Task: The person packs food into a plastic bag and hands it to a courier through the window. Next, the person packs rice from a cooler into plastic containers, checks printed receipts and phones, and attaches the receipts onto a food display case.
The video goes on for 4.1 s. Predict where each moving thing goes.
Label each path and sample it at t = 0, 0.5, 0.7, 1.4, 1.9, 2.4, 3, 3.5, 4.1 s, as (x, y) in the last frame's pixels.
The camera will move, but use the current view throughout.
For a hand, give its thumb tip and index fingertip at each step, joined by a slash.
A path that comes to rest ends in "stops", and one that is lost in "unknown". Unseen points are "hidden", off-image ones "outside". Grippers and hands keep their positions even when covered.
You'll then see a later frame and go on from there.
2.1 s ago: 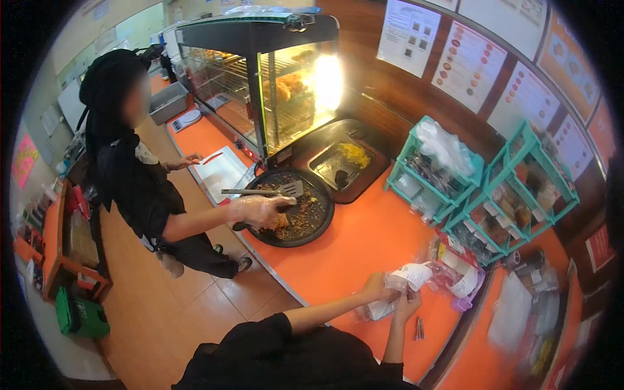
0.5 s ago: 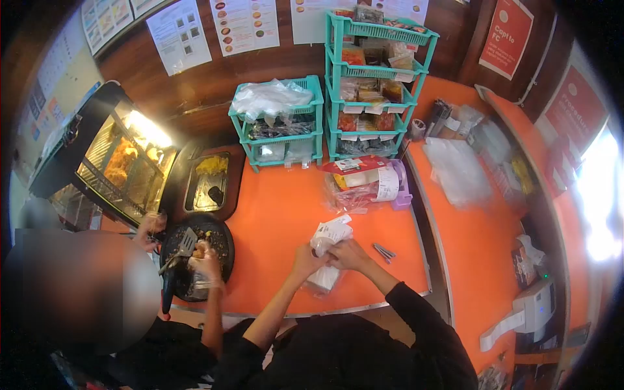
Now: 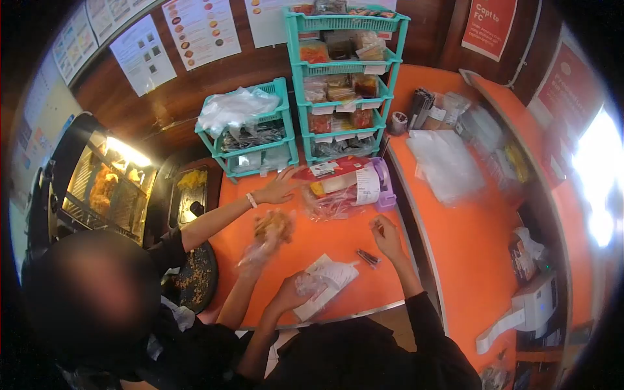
red cardboard meal box: (336, 182) (336, 182) (336, 182) (332, 179) (328, 176) (268, 220) (256, 211) (266, 224) (265, 226)
clear plastic bag with receipt and red box: (338, 200) (344, 192) (347, 190) (337, 185) stops
left hand: (315, 293)/(309, 278) (375, 256)/(360, 234) (367, 214)/(357, 205) (305, 193)/(308, 204) (299, 178)/(299, 185) (247, 219)/(250, 225) (272, 239)/(271, 227) (242, 240)/(237, 242) (247, 239)/(251, 240)
right hand: (374, 226)/(373, 224) (364, 185)/(359, 179) (365, 189)/(365, 186) (357, 169)/(362, 179) (356, 179)/(358, 182) (290, 224)/(296, 223) (270, 194)/(260, 187) (277, 214)/(289, 203) (286, 215)/(290, 217)

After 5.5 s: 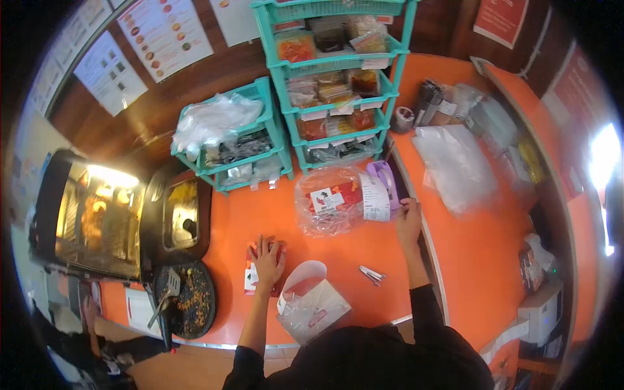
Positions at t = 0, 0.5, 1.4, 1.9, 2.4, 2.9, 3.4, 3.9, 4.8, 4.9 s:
red cardboard meal box: (263, 268) (260, 270) (259, 273) (259, 272) (296, 204) (341, 199) (339, 201) (328, 199) stops
left hand: (283, 251)/(279, 242) (279, 253)/(278, 242) (273, 264)/(243, 245) (272, 277)/(246, 249) (301, 222)/(290, 168) (342, 225)/(355, 184) (338, 217)/(346, 180) (316, 200)/(313, 180) (343, 153)/(343, 170) (339, 145)/(346, 158)
right hand: (401, 205)/(404, 202) (395, 201)/(399, 201) (382, 230)/(384, 231) (261, 266)/(270, 262) (348, 195)/(354, 177) (368, 182)/(376, 175) (372, 188)/(377, 177) (403, 148)/(376, 152) (395, 143)/(369, 128) (385, 144)/(364, 131)

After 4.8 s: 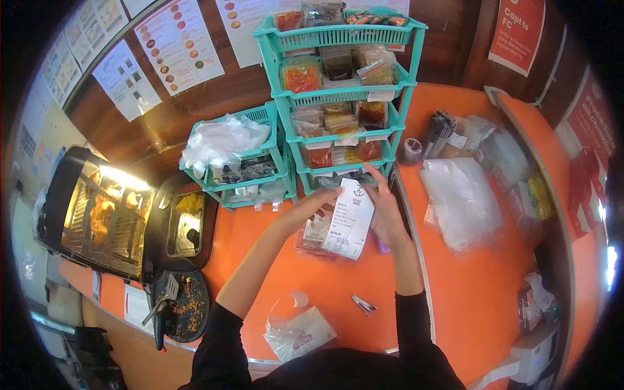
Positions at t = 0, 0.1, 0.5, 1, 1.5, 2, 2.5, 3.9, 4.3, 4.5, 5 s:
red cardboard meal box: (320, 232) (317, 234) (318, 233) (322, 233) (329, 233) (346, 226) (316, 258) (312, 239) (316, 243) (314, 244) (309, 247)
clear plastic bag with receipt and red box: (331, 227) (331, 228) (331, 225) (331, 228) (339, 230) (332, 230) (313, 244) (307, 238) stops
thin white cable tie: hidden hidden hidden hidden hidden hidden hidden hidden hidden (340, 248) (295, 245)
left hand: (339, 188)/(341, 203) (336, 181)/(344, 192) (337, 184)/(340, 179) (342, 187)/(336, 182) (304, 215)/(318, 208) (330, 226)/(339, 213) (310, 222)/(307, 210) (300, 230)/(300, 238) (304, 239)/(304, 229) stops
right hand: (389, 185)/(368, 166) (380, 186)/(362, 169) (348, 191)/(343, 171) (335, 226)/(339, 208) (340, 233)/(341, 216) (322, 229)/(316, 213) (361, 253)/(374, 233) (409, 148)/(411, 145) (425, 141)/(428, 143) (356, 242)/(354, 241) (307, 243)/(311, 240)

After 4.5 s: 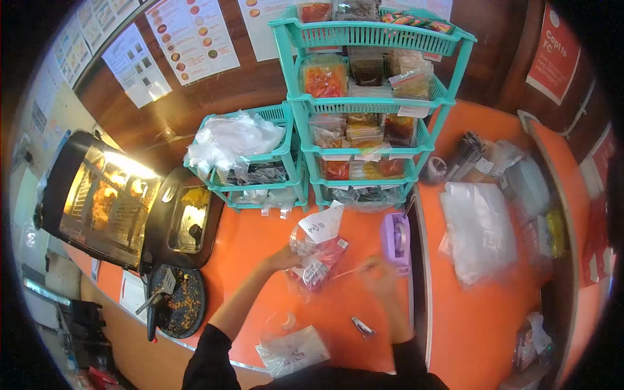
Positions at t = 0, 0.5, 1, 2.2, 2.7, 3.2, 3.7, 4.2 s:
red cardboard meal box: (320, 261) (313, 265) (326, 262) (315, 265) (316, 266) (309, 270) (310, 273) (312, 266)
clear plastic bag with receipt and red box: (317, 254) (316, 255) (317, 256) (313, 259) (313, 259) (310, 263) (310, 266) (311, 260)
thin white cable tie: (346, 273) (299, 261) (299, 272) hidden hidden hidden hidden hidden
left hand: (309, 253)/(313, 248) (309, 254)/(310, 247) (311, 251)/(303, 241) (302, 254)/(299, 246) (304, 255)/(303, 246) (311, 256)/(307, 245) (309, 262)/(304, 250) (258, 341)/(264, 329)
right hand: (364, 268)/(362, 267) (312, 261)/(316, 258) (310, 263)/(314, 257) (316, 256)/(319, 253) (319, 256)/(321, 250) (326, 259)/(330, 252) (320, 260)/(324, 257) (292, 315)/(287, 306)

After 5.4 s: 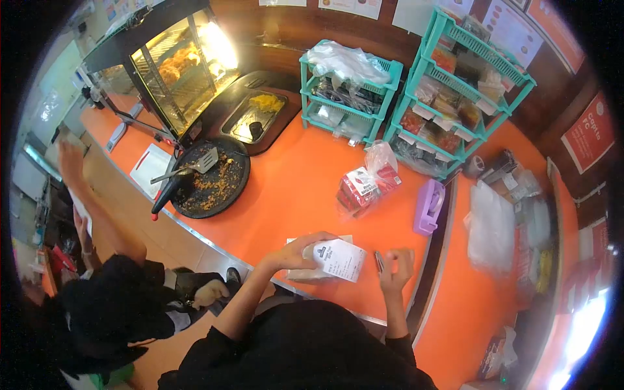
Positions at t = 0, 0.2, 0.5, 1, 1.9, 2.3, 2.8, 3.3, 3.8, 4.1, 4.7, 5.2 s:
white food box in a clear bag with receipt: (320, 261) (319, 261) (319, 259) (320, 258) (335, 259) (393, 299) (486, 342) (488, 333) (485, 334) (485, 329) (489, 334) (546, 343)
red cardboard meal box: (369, 187) (369, 187) (369, 187) (365, 185) (443, 356) (449, 383) (455, 382) (467, 368) stops
clear plastic bag with receipt and red box: (370, 182) (370, 182) (370, 182) (367, 178) (457, 352) (459, 379) (461, 380) (466, 367) (459, 363) stops
left hand: (319, 271)/(337, 241) (320, 271)/(337, 243) (317, 270)/(335, 246) (308, 272)/(335, 249) (345, 271)/(362, 251) (411, 282)/(412, 253) (493, 320)/(491, 309) (473, 340)/(484, 320) (482, 333)/(486, 326) (477, 330)/(482, 325) (482, 331)/(485, 327) (540, 322)/(546, 317)
right hand: (385, 255)/(387, 254) (404, 223)/(404, 225) (384, 189)/(390, 179) (363, 170)/(370, 165) (481, 356)/(496, 348) (479, 382)/(487, 373) outside/(471, 383) (459, 375)/(465, 379) stops

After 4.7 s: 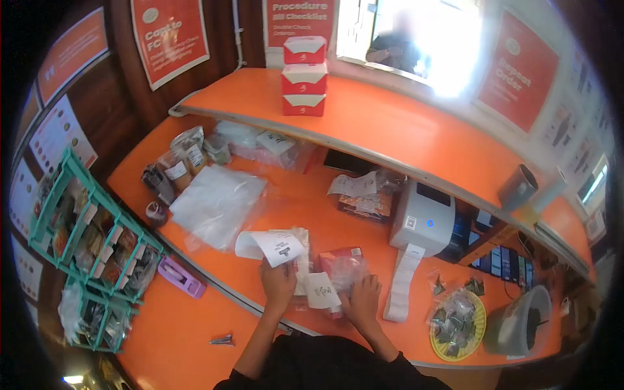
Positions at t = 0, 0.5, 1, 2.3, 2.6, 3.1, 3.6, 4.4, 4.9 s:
white food box in a clear bag with receipt: (288, 263) (294, 198) (406, 130) (404, 93) (403, 98) (403, 98) hidden hidden hidden
red cardboard meal box: (342, 274) (342, 272) (346, 282) (346, 282) (346, 282) (345, 279) (358, 246) (353, 239) (349, 233)
clear plastic bag with receipt and red box: (339, 279) (337, 278) (342, 284) (342, 284) (342, 284) (343, 281) (357, 249) (355, 241) (354, 237)
left hand: (290, 262)/(287, 257) (265, 205)/(262, 190) (377, 83)/(378, 81) (303, 303)/(314, 285) (335, 337)/(327, 312) (355, 319)/(346, 296) (343, 292)/(318, 259) (343, 318)/(339, 289) (335, 322)/(333, 293)
right hand: (340, 292)/(356, 275) (340, 292)/(356, 276) (391, 256)/(400, 237) (389, 122)/(402, 100) (392, 153)/(397, 139) (374, 272)/(367, 271) (363, 257)/(370, 236) (360, 249)/(367, 230) (361, 246)/(366, 234)

